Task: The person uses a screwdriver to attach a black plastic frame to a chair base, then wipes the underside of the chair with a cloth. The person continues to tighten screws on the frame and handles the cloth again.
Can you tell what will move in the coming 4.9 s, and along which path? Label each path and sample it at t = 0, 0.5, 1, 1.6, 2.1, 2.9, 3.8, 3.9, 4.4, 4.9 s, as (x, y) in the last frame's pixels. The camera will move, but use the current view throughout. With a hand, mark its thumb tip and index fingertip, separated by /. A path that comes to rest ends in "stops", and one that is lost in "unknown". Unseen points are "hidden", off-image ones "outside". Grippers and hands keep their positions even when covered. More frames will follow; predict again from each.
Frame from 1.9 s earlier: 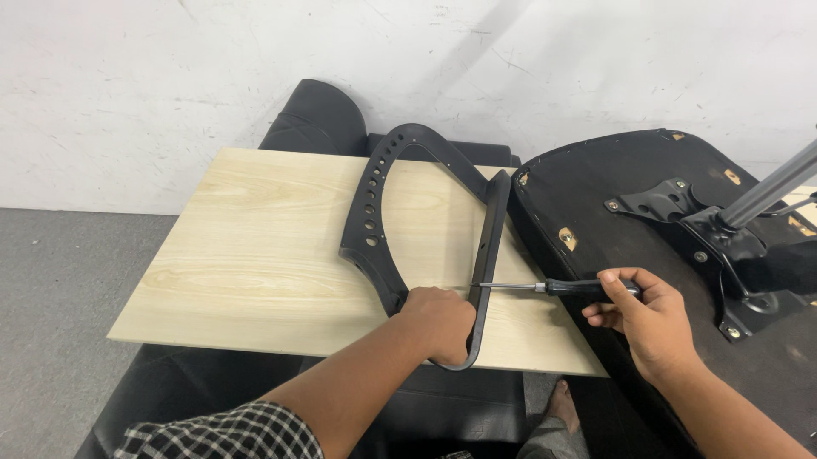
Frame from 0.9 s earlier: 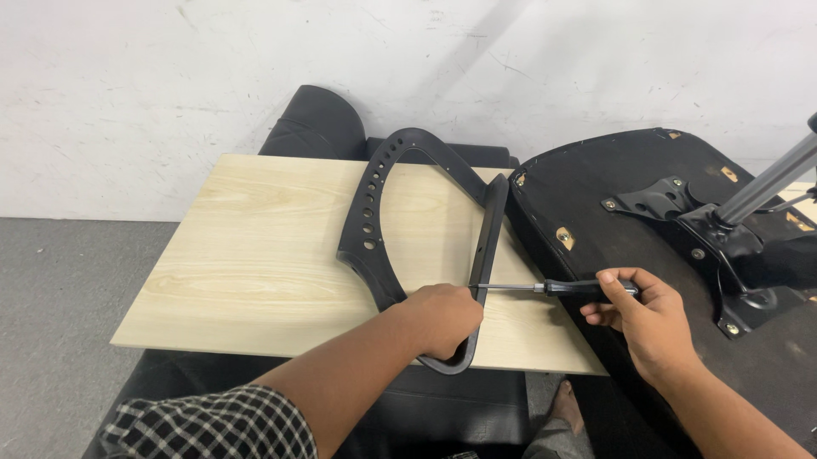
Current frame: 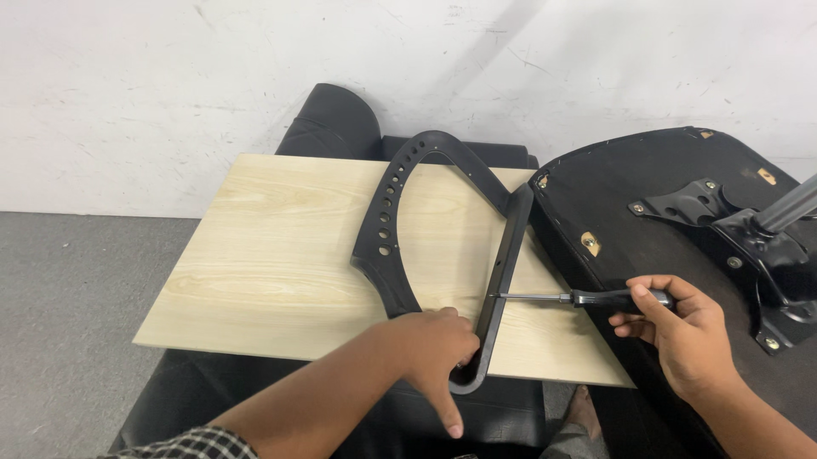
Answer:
black plastic armrest frame: (443, 258) (444, 257) (445, 243) (444, 240) (447, 235) (447, 241) (433, 236) (435, 237) (439, 236) (443, 234)
black-handled screwdriver: (586, 300) (588, 297) (588, 288) (580, 289) (572, 280) (566, 263) (692, 308) (685, 309) (642, 291) (642, 288)
left hand: (447, 429)/(451, 362) (436, 383)/(453, 357) (451, 367)/(465, 341) (450, 368)/(458, 335) (490, 391)/(458, 334) (491, 397)/(452, 352) (469, 383)/(441, 347) (475, 387)/(445, 348) (502, 383)/(460, 348) (506, 380)/(464, 348)
right hand: (638, 288)/(628, 286) (640, 288)/(630, 286) (641, 278)/(633, 278) (631, 278)/(619, 279) (606, 277)/(612, 260) (596, 271)/(602, 258) (713, 337)/(709, 335) (712, 338)/(705, 336) (635, 330)/(666, 323) (632, 329)/(667, 329)

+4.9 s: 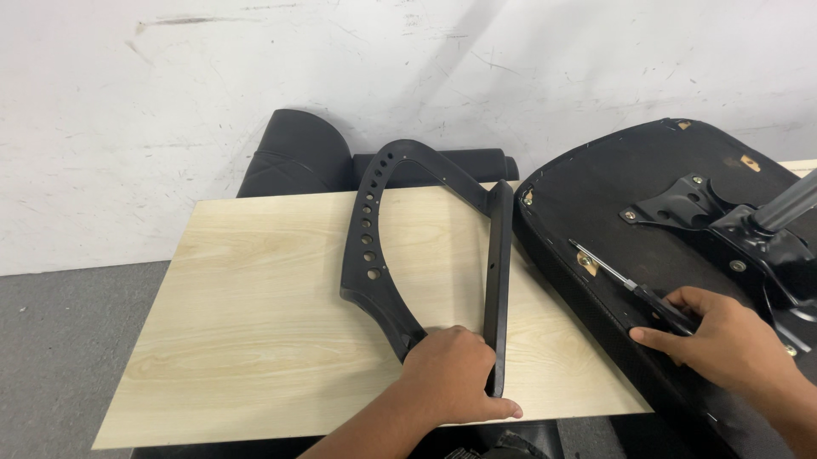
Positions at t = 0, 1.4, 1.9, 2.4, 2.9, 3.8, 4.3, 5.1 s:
black plastic armrest frame: (428, 265) (430, 269) (400, 267) (373, 280) (384, 274) (324, 285) (308, 286) (305, 277)
black-handled screwdriver: (641, 293) (480, 292) (441, 285) (420, 288) (431, 281) (365, 291) (396, 302) (397, 320)
left hand: (516, 423)/(466, 388) (415, 334)/(381, 318) (390, 343)/(395, 350) (388, 340)/(380, 347) (394, 323)/(391, 346) (324, 371)/(315, 366) (323, 365)/(328, 376) (335, 353)/(338, 357)
right hand: (638, 340)/(672, 334) (490, 318)/(495, 292) (458, 318)/(461, 294) (443, 318)/(440, 296) (454, 312)/(452, 291) (388, 323)/(388, 299) (400, 309)/(411, 282) (388, 332)/(395, 292)

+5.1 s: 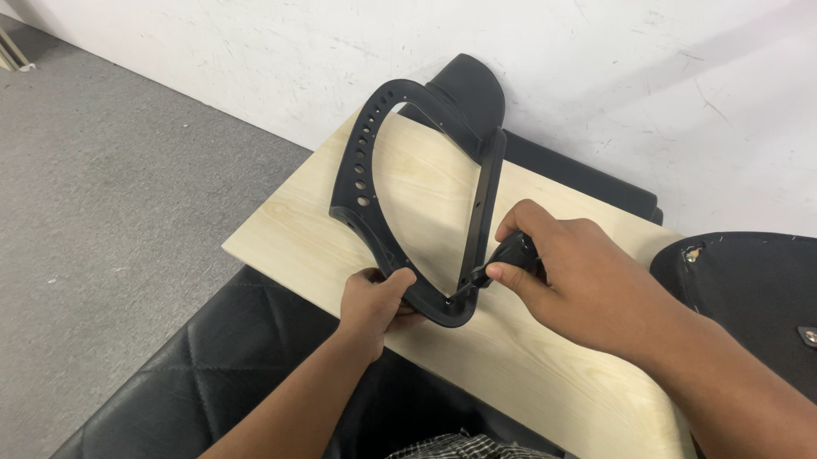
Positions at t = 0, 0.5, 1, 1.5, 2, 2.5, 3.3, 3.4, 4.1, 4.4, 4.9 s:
black plastic armrest frame: (419, 201) (413, 204) (413, 205) (413, 205) (413, 205) (408, 205) (409, 210) (409, 211) (413, 204) (407, 207) (398, 194)
black-handled screwdriver: (494, 268) (493, 271) (491, 273) (491, 272) (484, 267) (472, 271) (454, 276) (459, 239) (468, 274) (489, 283) (477, 300)
left hand: (412, 275)/(410, 281) (438, 288)/(416, 288) (442, 342)/(442, 307) (442, 340)/(442, 306) (442, 340)/(443, 301) (442, 351)/(442, 297) (450, 362)/(436, 300) (453, 369)/(442, 299) (445, 334)/(432, 308) (444, 333)/(435, 306) (439, 329)/(438, 296)
right hand: (482, 272)/(503, 245) (478, 280)/(498, 249) (474, 287)/(493, 253) (474, 286)/(496, 252) (459, 287)/(484, 258) (428, 291)/(454, 273) (468, 278)/(458, 278) (484, 282)/(455, 284) (468, 282)/(479, 269) (494, 287)/(507, 274) (474, 306)/(501, 290)

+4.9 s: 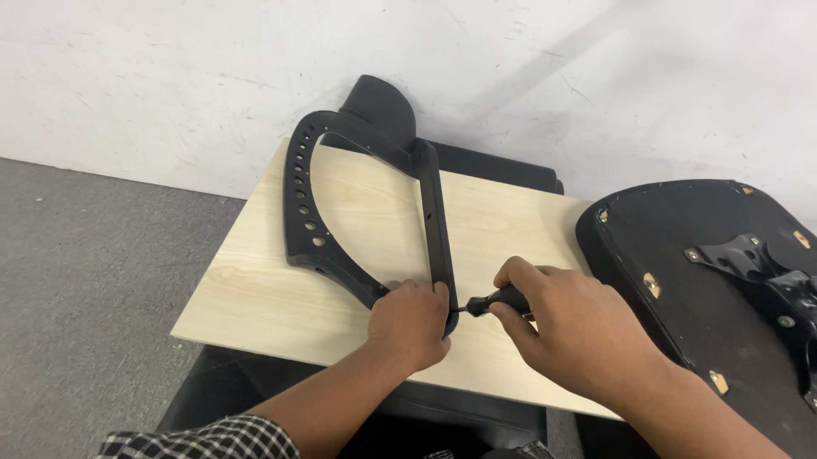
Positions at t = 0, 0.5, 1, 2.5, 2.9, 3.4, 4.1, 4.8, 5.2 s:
black-handled screwdriver: (493, 303) (485, 306) (495, 308) (537, 302) (538, 300) (538, 300) (542, 297) stops
left hand: (441, 341)/(430, 310) (433, 337)/(423, 331) (447, 349)/(426, 331) (426, 289)/(435, 281) (431, 287)/(430, 281) (429, 287)/(431, 281) (433, 290)/(434, 283) (430, 282)/(429, 275) (432, 285)/(430, 277)
right hand: (494, 310)/(509, 289) (484, 312)/(504, 286) (501, 310)/(517, 293) (586, 288)/(572, 307) (592, 290)/(575, 303) (594, 288)/(575, 300) (599, 286)/(579, 296) (594, 306)/(580, 294) (594, 298)/(577, 293)

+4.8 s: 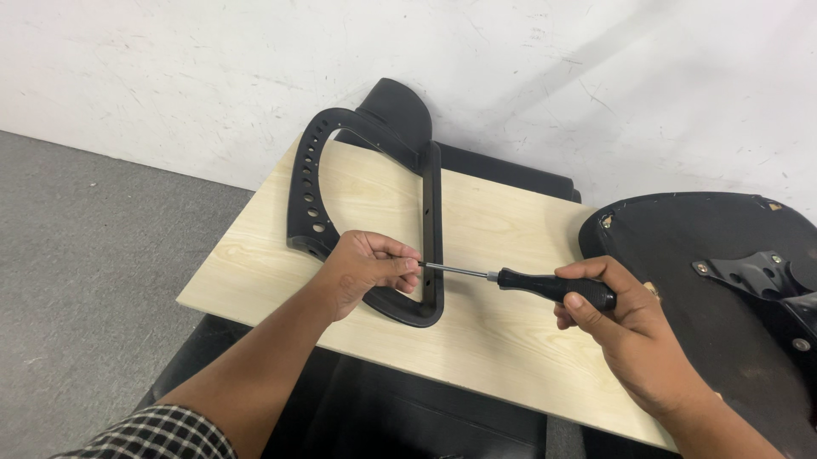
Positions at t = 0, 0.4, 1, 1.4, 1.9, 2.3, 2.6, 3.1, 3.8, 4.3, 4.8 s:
black-handled screwdriver: (516, 280) (516, 282) (515, 282) (514, 281) (516, 283) (518, 284) (527, 286) (526, 285) (550, 309) (693, 364) (689, 365)
left hand: (416, 264)/(417, 258) (417, 266)/(418, 260) (420, 275)/(420, 266) (420, 274)/(422, 266) (426, 275)/(424, 267) (431, 272)/(430, 264) (432, 273)/(432, 261) (426, 272)/(427, 271) (491, 310)/(488, 309) (658, 417)/(650, 412) (692, 427)/(679, 422)
right hand: (567, 295)/(558, 285) (570, 289)/(556, 284) (568, 282)/(551, 278) (569, 279)/(553, 277) (573, 279)/(554, 280) (578, 279)/(558, 282) (586, 279)/(564, 285) (589, 279)/(567, 286) (617, 305)/(596, 308) (730, 358)/(713, 341) (725, 412)/(718, 342)

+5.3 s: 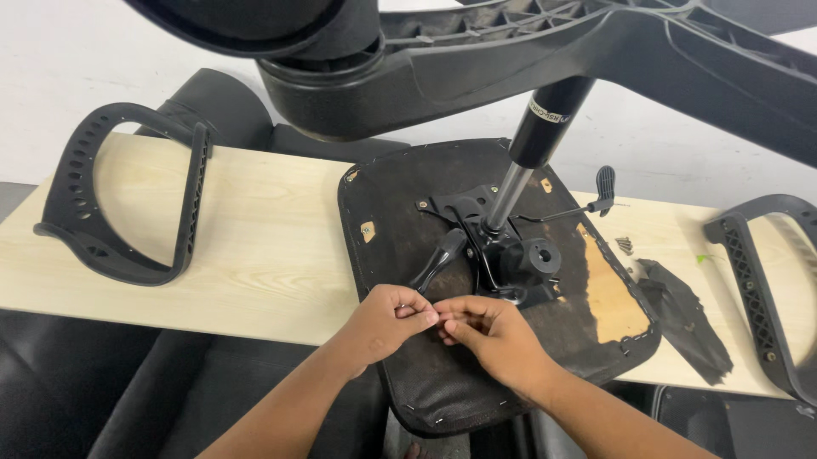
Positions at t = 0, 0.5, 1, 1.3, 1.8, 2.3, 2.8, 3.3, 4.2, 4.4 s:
black-handled screwdriver: (426, 274) (446, 308) (470, 389) (475, 415) (431, 338) (438, 279) (438, 257) (453, 246) (476, 254) (476, 254)
torn black cloth: (683, 319) (683, 319) (683, 319) (683, 319) (683, 319) (683, 319) (683, 319) (683, 319) (662, 330) (680, 323)
left hand: (435, 318)/(432, 325) (470, 351)/(466, 363) (500, 434)/(483, 452) (498, 451)/outside (468, 355)/(464, 370) (471, 298)/(458, 305) (475, 299)/(449, 279) (489, 281)/(472, 276) (603, 324)/(589, 329) (608, 313)/(595, 322)
right hand: (446, 324)/(432, 312) (474, 359)/(467, 355) (493, 432)/(492, 433) (510, 446)/(503, 446) (574, 373)/(568, 379) (596, 324)/(582, 321) (584, 309)/(572, 312) (604, 308)/(594, 313) (666, 333)/(676, 330) (683, 318)/(686, 320)

